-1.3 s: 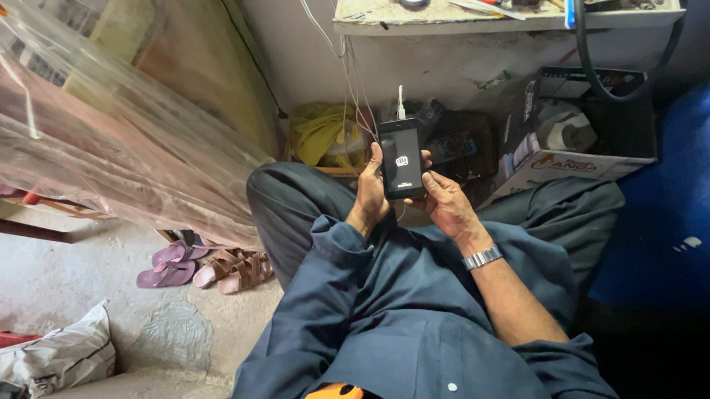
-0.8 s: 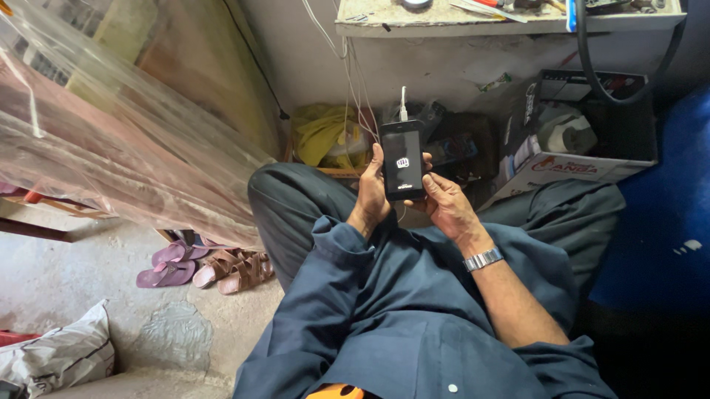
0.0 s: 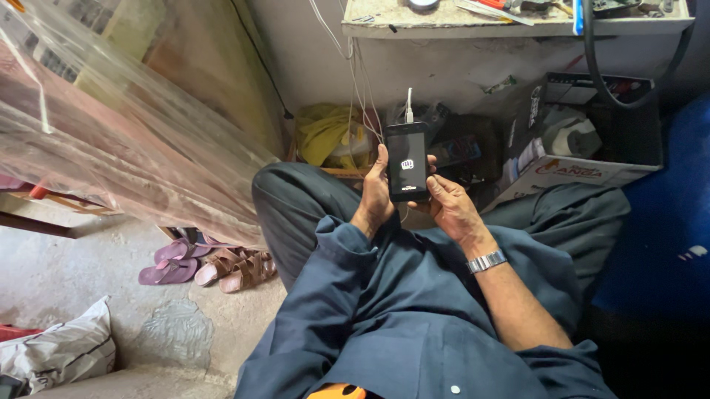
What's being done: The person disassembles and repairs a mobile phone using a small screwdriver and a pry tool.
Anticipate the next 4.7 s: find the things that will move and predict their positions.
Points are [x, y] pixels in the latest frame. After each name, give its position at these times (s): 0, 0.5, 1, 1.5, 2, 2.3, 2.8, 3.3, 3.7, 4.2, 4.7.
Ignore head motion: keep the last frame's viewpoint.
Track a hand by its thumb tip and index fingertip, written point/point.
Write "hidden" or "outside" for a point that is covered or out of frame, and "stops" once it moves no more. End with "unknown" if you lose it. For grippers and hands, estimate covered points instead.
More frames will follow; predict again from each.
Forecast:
left hand: [377, 146]/[420, 146] [377, 146]/[419, 146] [366, 143]/[411, 144] stops

